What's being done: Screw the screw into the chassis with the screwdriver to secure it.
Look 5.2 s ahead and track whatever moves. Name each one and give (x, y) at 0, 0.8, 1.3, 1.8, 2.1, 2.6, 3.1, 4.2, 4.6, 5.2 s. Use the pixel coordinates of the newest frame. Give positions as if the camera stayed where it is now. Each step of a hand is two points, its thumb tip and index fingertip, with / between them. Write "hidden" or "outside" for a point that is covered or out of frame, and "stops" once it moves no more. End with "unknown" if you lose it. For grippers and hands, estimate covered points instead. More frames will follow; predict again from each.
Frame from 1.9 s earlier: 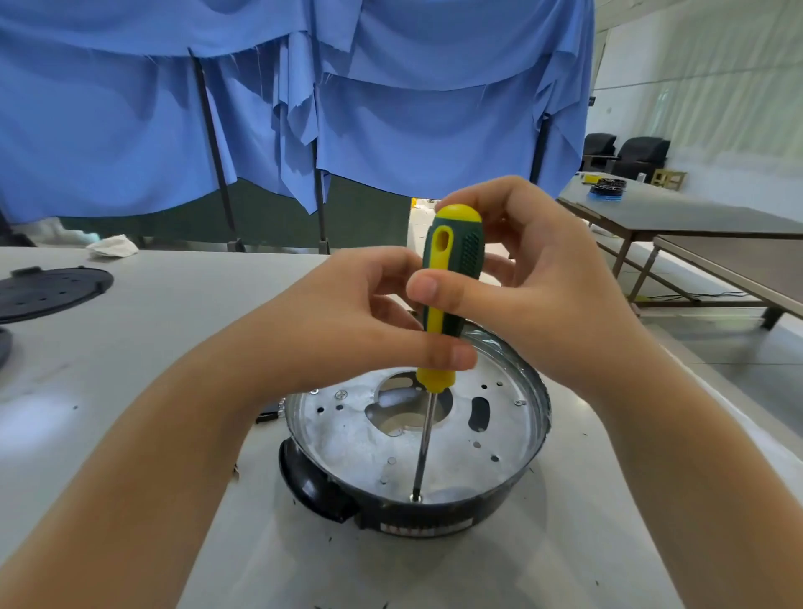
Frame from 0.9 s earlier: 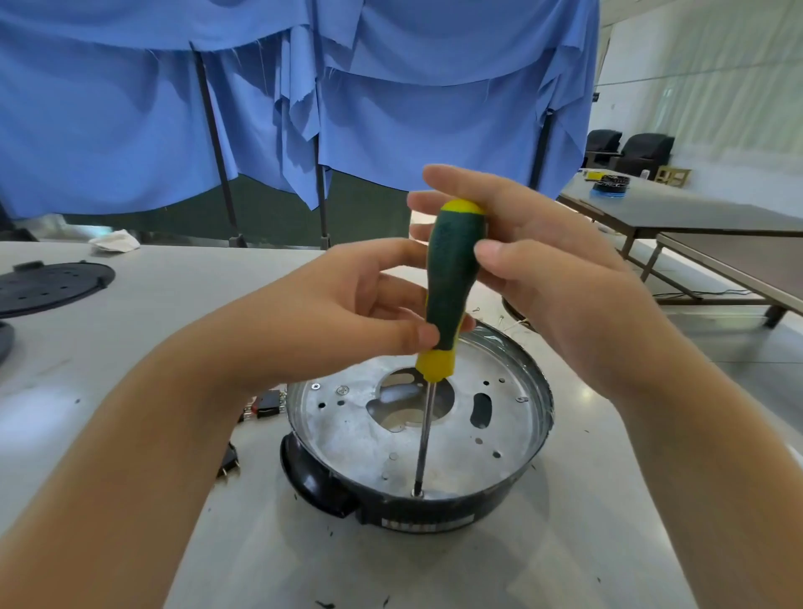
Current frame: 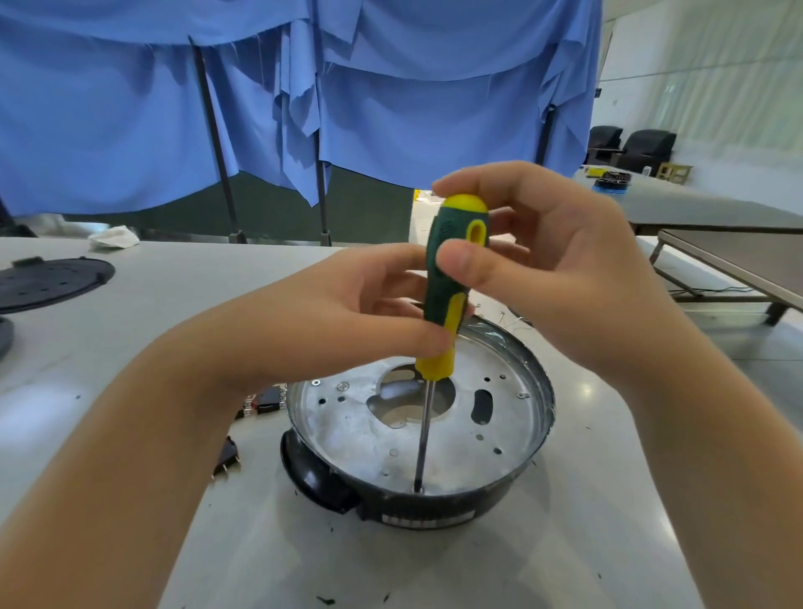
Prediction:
left hand: (453, 346)/(484, 277) (490, 363)/(486, 287) (437, 331)/(479, 266) (474, 353)/(461, 273) (455, 331)/(475, 244) (453, 337)/(460, 226) (465, 342)/(460, 225) (457, 338)/(460, 242) (461, 337)/(462, 244) (460, 352)/(466, 264)
right hand: (434, 250)/(430, 197) (408, 267)/(451, 203) (460, 243)/(422, 192) (452, 229)/(446, 184) (435, 255)/(432, 193) (482, 243)/(431, 182) (441, 221)/(420, 198) (437, 245)/(425, 196) (469, 219)/(424, 186) (441, 234)/(425, 199)

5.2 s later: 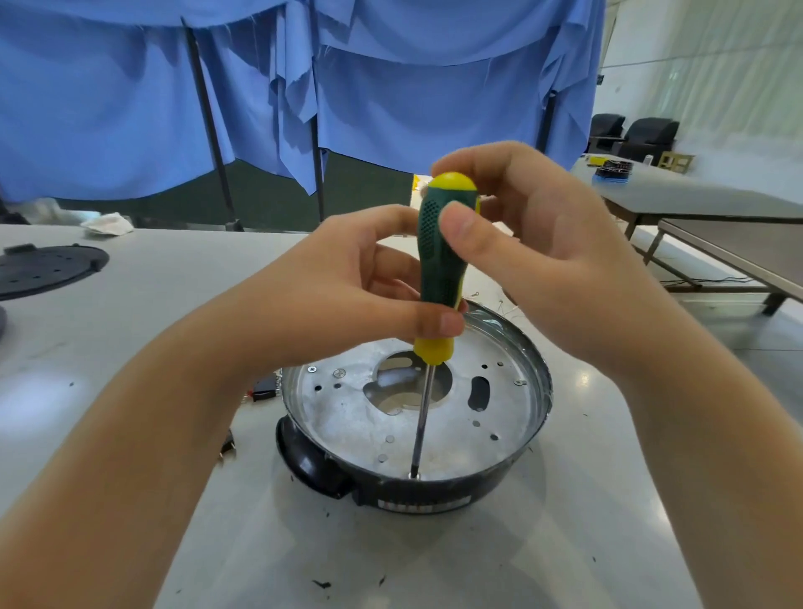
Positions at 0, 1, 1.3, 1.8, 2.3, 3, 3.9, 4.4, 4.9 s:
green and yellow screwdriver: (439, 299) (447, 302) (435, 300) (444, 307) (440, 316) (432, 313) (439, 311) (538, 249) (572, 344)
round black base with metal plate: (415, 409) (415, 409) (415, 409) (415, 409) (452, 414) (443, 412) (414, 405) (417, 401) (411, 385)
left hand: (456, 336)/(464, 246) (484, 367)/(466, 302) (446, 341)/(463, 304) (444, 369)/(473, 319) (406, 487)/(377, 463) (406, 485)/(371, 463) (415, 487)/(382, 468) (431, 499)/(404, 472) (509, 460)/(497, 443)
right hand: (437, 213)/(421, 177) (413, 220)/(432, 183) (455, 231)/(416, 164) (454, 241)/(422, 188) (423, 257)/(428, 191) (444, 230)/(412, 184) (412, 237)/(411, 181) (543, 140)/(559, 113) (527, 270)/(537, 275)

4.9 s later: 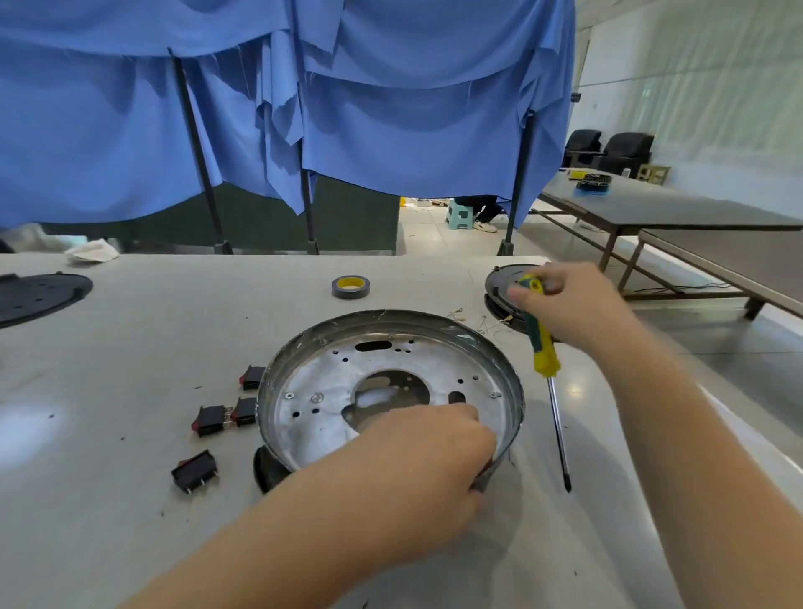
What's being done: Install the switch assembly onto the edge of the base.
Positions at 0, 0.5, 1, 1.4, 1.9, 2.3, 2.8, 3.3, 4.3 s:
green and yellow screwdriver: (545, 358) (538, 407) stops
round black base with metal plate: (390, 404) (389, 403) (400, 339) (340, 269) (369, 320) (404, 358) (402, 418) (399, 427) (389, 399)
left hand: (487, 475)/(476, 459) (480, 466)/(473, 456) (414, 303)/(414, 302) (284, 188)/(307, 199) (274, 224)/(306, 243) (322, 237)/(346, 262) (316, 356)/(334, 342) (322, 354)/(327, 350) (259, 326)/(274, 331)
right hand: (503, 286)/(513, 290) (493, 359)/(516, 359) (478, 294)/(474, 292) (447, 306)/(461, 260) (468, 287)/(479, 293) (494, 301)/(499, 314) (467, 333)/(477, 339) (461, 346)/(485, 364) (380, 362)/(379, 373)

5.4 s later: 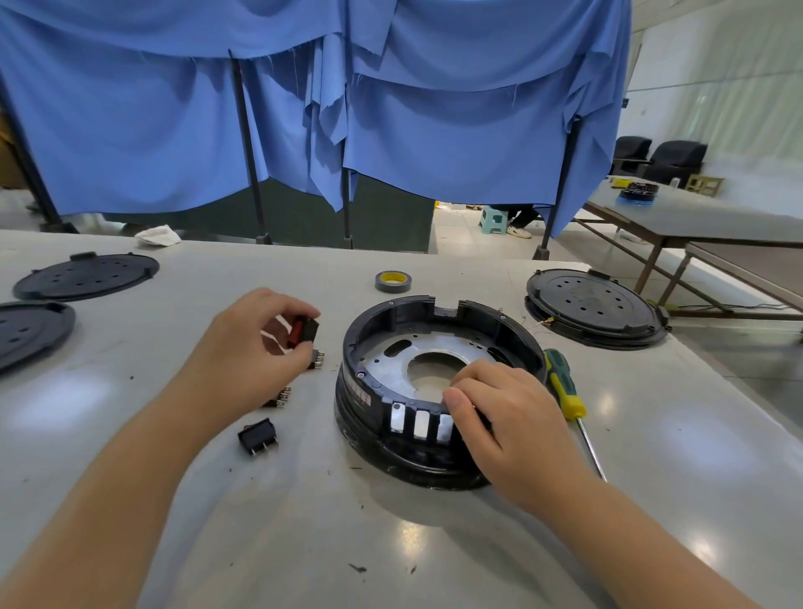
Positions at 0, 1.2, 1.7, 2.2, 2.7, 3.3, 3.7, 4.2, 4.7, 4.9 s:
black rocker switch with red button: (302, 330) (386, 427) (395, 434) (398, 429) (397, 422) stops
black rocker switch with red button: (275, 398) (275, 398) (275, 398) (275, 398) (275, 398) (275, 398) (275, 398) (275, 398) (293, 388) (315, 364)
left hand: (305, 342)/(323, 318) (406, 431)/(396, 417) (422, 447)/(402, 425) (420, 444)/(405, 425) (402, 426)/(406, 384) (395, 413)/(407, 390) (389, 405)/(406, 387) (293, 366)/(272, 344) (304, 390)/(308, 368) (324, 364)/(327, 350)
right hand: (455, 384)/(455, 413) (451, 389)/(463, 425) (449, 391)/(461, 426) (449, 394)/(457, 428) (444, 400)/(449, 424) (403, 423)/(428, 419) (417, 423)/(428, 410) (419, 420)/(426, 407) (420, 422)/(424, 410) (426, 421)/(423, 410)

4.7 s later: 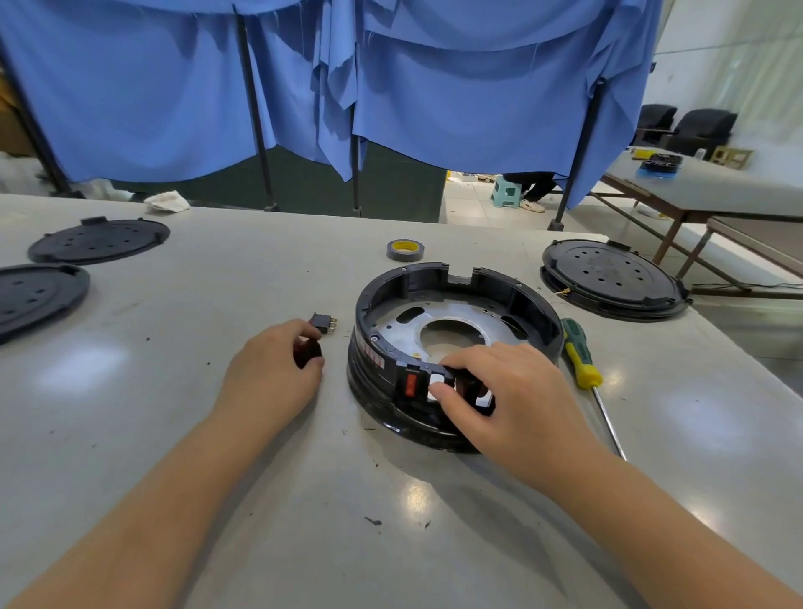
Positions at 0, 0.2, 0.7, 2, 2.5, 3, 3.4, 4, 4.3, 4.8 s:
black rocker switch with red button: (306, 352) (331, 326) (422, 380) (441, 390) stops
left hand: (317, 354)/(321, 333) (338, 327)/(341, 312) (422, 386)/(421, 368) (448, 409)/(431, 400) (432, 399)/(432, 401) (428, 397)/(436, 400) (430, 392)/(437, 388) (422, 386)/(438, 390) (424, 381)/(430, 364) (429, 383)/(436, 355)
right hand: (435, 384)/(439, 374) (441, 384)/(437, 373) (453, 375)/(440, 369) (453, 377)/(442, 374) (448, 387)/(439, 372) (440, 391)/(437, 372) (443, 388)/(439, 372) (439, 390)/(439, 372) stops

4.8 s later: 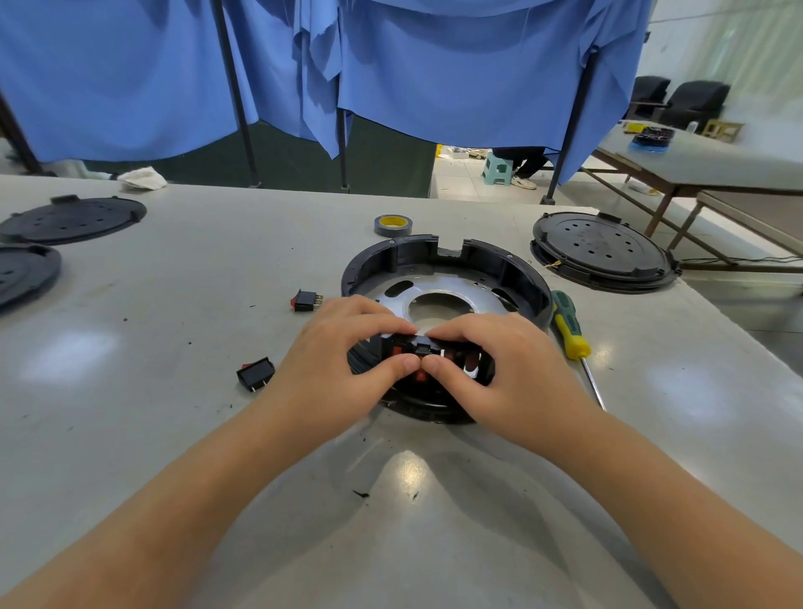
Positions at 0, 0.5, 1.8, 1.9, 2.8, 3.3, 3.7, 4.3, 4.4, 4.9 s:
black rocker switch with red button: (256, 373) (256, 373) (256, 373) (256, 373) (272, 369) (278, 368) (299, 370) (336, 316) (355, 323) (415, 364)
left hand: (415, 356)/(422, 327) (421, 356)/(424, 333) (412, 359)/(423, 333) (419, 353)/(424, 332) (307, 307)/(321, 293) (291, 381)/(300, 362) (322, 382)/(323, 354) (353, 322)/(346, 306) (373, 338)/(366, 318) (411, 375)/(418, 359)
right hand: (423, 357)/(422, 339) (423, 356)/(417, 332) (431, 363)/(425, 343) (428, 358)/(422, 341) (442, 358)/(435, 346) (443, 357)/(434, 347) (444, 356)/(433, 347) (433, 354)/(426, 335) (433, 354)/(426, 333) (446, 367)/(425, 336)

